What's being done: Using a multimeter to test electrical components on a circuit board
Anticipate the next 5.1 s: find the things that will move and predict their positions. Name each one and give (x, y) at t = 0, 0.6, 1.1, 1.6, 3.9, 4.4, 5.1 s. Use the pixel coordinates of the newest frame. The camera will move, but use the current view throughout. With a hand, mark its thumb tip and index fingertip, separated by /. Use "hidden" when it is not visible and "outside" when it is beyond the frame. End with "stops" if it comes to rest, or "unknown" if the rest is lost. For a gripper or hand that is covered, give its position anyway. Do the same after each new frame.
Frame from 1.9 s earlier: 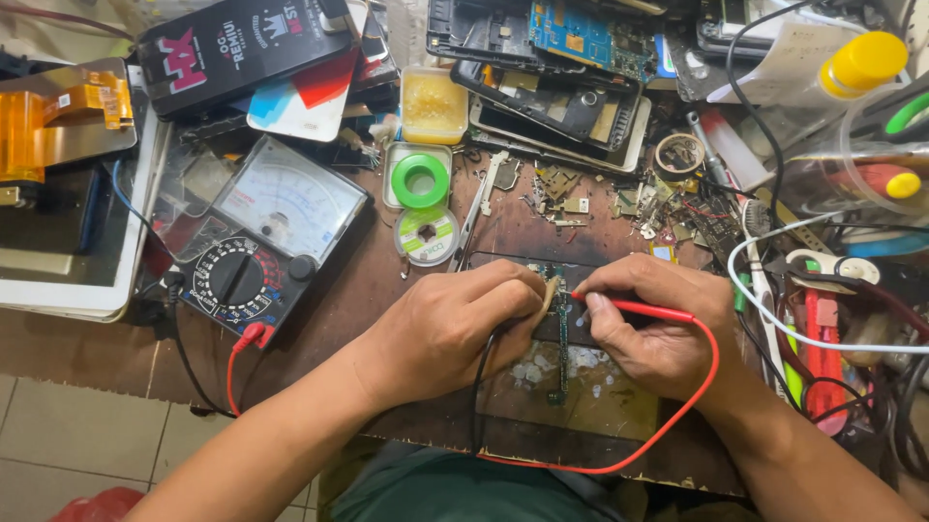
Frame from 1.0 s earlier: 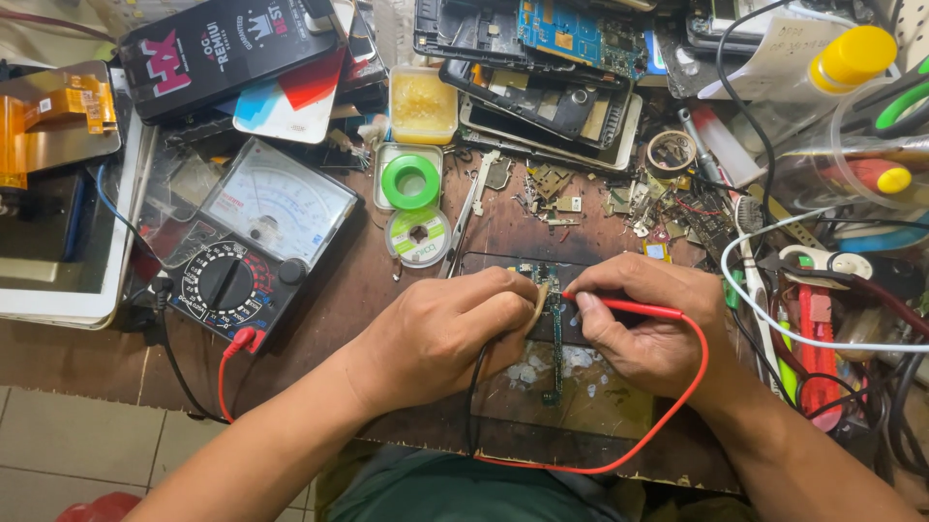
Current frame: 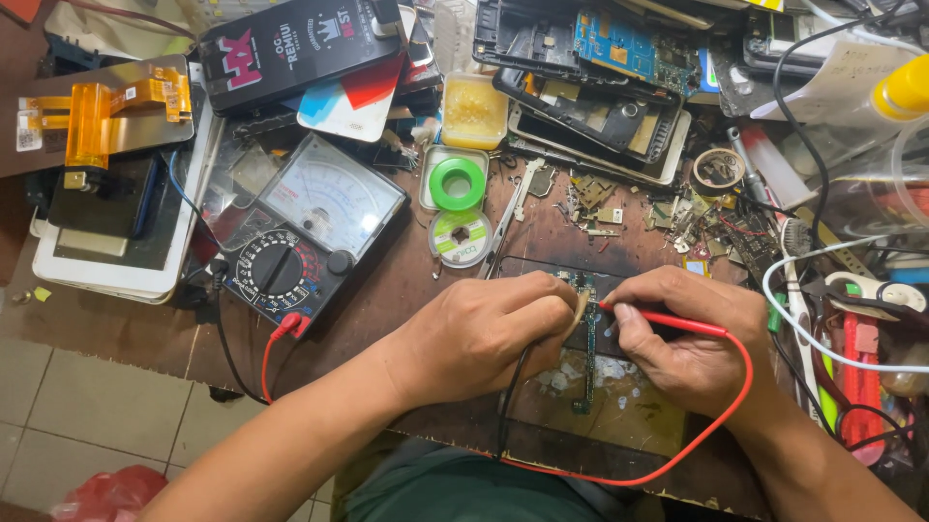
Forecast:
red multimeter probe: (666, 319) (668, 322) (668, 321) (665, 321) hidden (591, 447) (696, 320)
black multimeter probe with tan tip: (573, 319) (574, 317) (574, 317) (572, 319) (580, 315) (583, 289) (547, 295)
left hand: (559, 321)/(553, 329) (557, 322)/(558, 327) (560, 323)/(558, 326) (559, 323)/(554, 328) (556, 304)/(572, 300) (548, 310)/(563, 290) (549, 295)/(542, 291)
right hand: (619, 306)/(610, 306) (623, 306)/(613, 308) (623, 305)/(613, 307) (621, 305)/(610, 308) outside (520, 439)/(506, 418) (657, 303)/(628, 282)

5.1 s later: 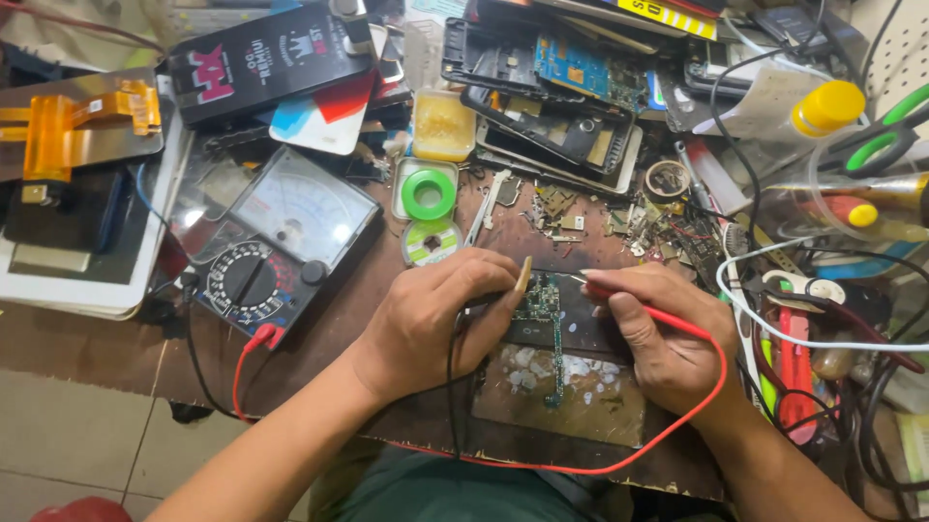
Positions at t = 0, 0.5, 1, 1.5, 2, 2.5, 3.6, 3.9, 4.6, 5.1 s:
red multimeter probe: (649, 312) (636, 318) (639, 323) (631, 332) (627, 325) (627, 323) (627, 324) (626, 324) (625, 323) (619, 311)
black multimeter probe with tan tip: (515, 291) (532, 301) stops
left hand: (517, 292)/(511, 288) (530, 306)/(524, 296) stops
right hand: (615, 297)/(589, 279) (592, 306)/(579, 303) (598, 311)/(588, 309) (582, 312)/(575, 309) (584, 306)/(575, 307) (581, 305)/(574, 306) (579, 306)/(573, 307) (581, 306)/(574, 307) (581, 306)/(573, 308) (576, 298)/(569, 295)

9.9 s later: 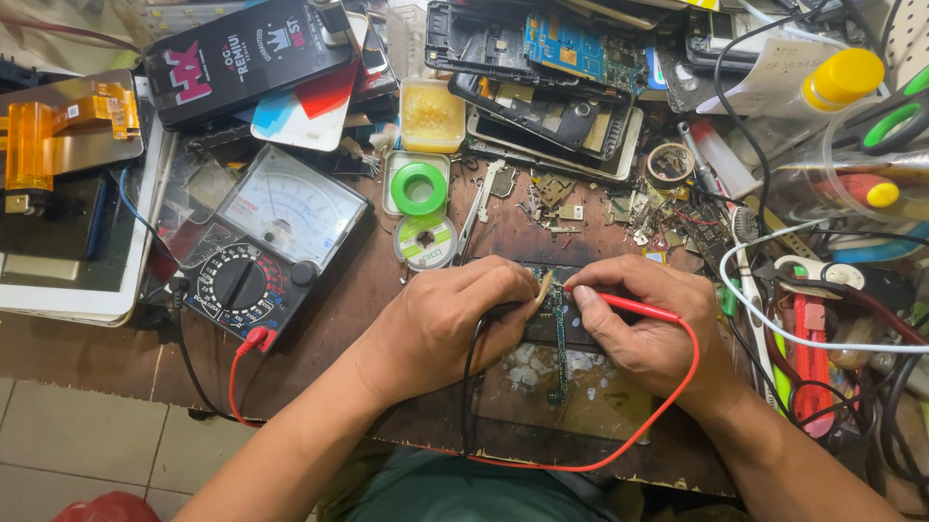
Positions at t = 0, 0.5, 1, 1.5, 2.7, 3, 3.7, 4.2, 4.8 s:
red multimeter probe: (626, 303) (626, 304) (625, 303) (627, 302) (629, 302) (630, 303) (629, 286) (634, 261) (629, 262)
right hand: (578, 292)/(574, 290) (580, 294)/(573, 290) (578, 292)/(572, 291) (580, 292)/(573, 288) (582, 291)/(572, 287) (581, 290)/(573, 288) (584, 282)/(581, 276) (591, 263)/(587, 254) (589, 265)/(588, 267)

